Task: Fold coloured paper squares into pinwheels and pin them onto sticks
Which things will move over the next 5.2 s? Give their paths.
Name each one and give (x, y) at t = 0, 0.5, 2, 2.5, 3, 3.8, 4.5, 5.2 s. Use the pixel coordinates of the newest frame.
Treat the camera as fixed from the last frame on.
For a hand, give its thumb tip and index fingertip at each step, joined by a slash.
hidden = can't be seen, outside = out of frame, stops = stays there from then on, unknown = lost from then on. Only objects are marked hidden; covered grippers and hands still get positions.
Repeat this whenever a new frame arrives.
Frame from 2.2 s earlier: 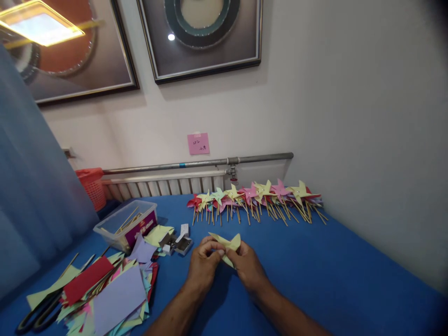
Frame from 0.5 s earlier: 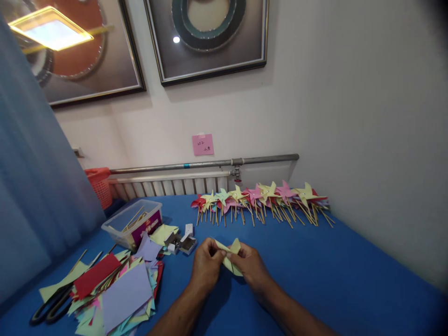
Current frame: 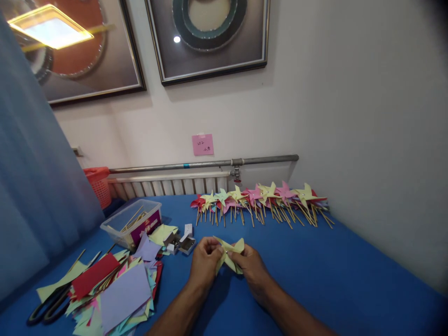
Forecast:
pale yellow paper pinwheel: (229, 253) (228, 255) (228, 255) (228, 254) (228, 253) (237, 242) stops
thin wooden stick: hidden hidden hidden hidden (142, 193) (219, 245) (223, 250) (223, 251)
left hand: (226, 247)/(220, 245) (229, 254)/(222, 255) (155, 199)/(153, 205) (150, 222)/(145, 221) (146, 204)/(146, 203) (214, 247)/(214, 253) (220, 250)/(219, 259) (221, 251)/(219, 260)
right hand: (225, 248)/(228, 246) (224, 252)/(225, 250) (226, 252)/(225, 253) (228, 253)/(225, 254) (228, 252)/(226, 252) (235, 242)/(238, 240) stops

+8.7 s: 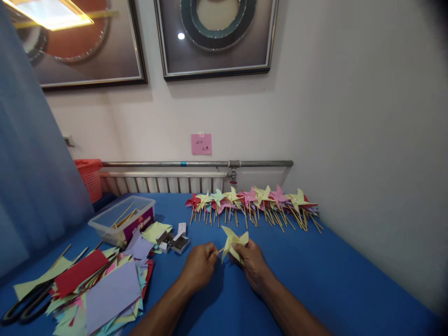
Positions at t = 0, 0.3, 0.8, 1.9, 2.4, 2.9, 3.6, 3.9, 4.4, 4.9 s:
pale yellow paper pinwheel: (232, 243) (233, 242) (234, 242) (234, 242) (217, 225) (218, 221) (211, 224) (210, 224) (212, 221) (205, 219)
thin wooden stick: (219, 251) (219, 250) (220, 251) (221, 251) (210, 252) (217, 246) (214, 250) (214, 250) (215, 247) (211, 245)
left hand: (216, 251)/(216, 261) (216, 251)/(216, 261) (217, 252)/(217, 262) (218, 254)/(218, 264) (216, 244)/(211, 250) (220, 242)/(218, 245) (214, 240)/(208, 249) (212, 239)/(207, 247) (216, 244)/(212, 252) (213, 240)/(209, 249)
right hand: (231, 242)/(233, 238) (231, 242)/(232, 238) (231, 241)/(233, 238) (233, 242)/(234, 239) (239, 231)/(238, 233) (216, 260)/(217, 264) (215, 262)/(217, 268) (216, 262)/(217, 268) (217, 261)/(218, 265) (217, 266)/(218, 266)

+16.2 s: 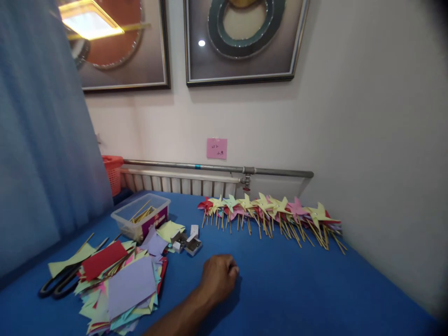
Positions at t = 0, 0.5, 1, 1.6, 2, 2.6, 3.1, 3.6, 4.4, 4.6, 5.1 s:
purple paper square: hidden hidden hidden hidden hidden (129, 275) (138, 278) (146, 265) (244, 253) (242, 256) (236, 260)
pink paper square: hidden hidden hidden hidden hidden (134, 288) (152, 292) (140, 302) stops
left hand: (234, 267)/(236, 274) (234, 269)/(235, 275) (232, 266)/(233, 274) (180, 288)/(180, 296) (129, 302)/(137, 293) (129, 285)/(131, 285) (136, 285)/(134, 296) (144, 258)/(141, 257) (240, 264)/(241, 261) (224, 245)/(223, 240) (231, 250)/(224, 253)

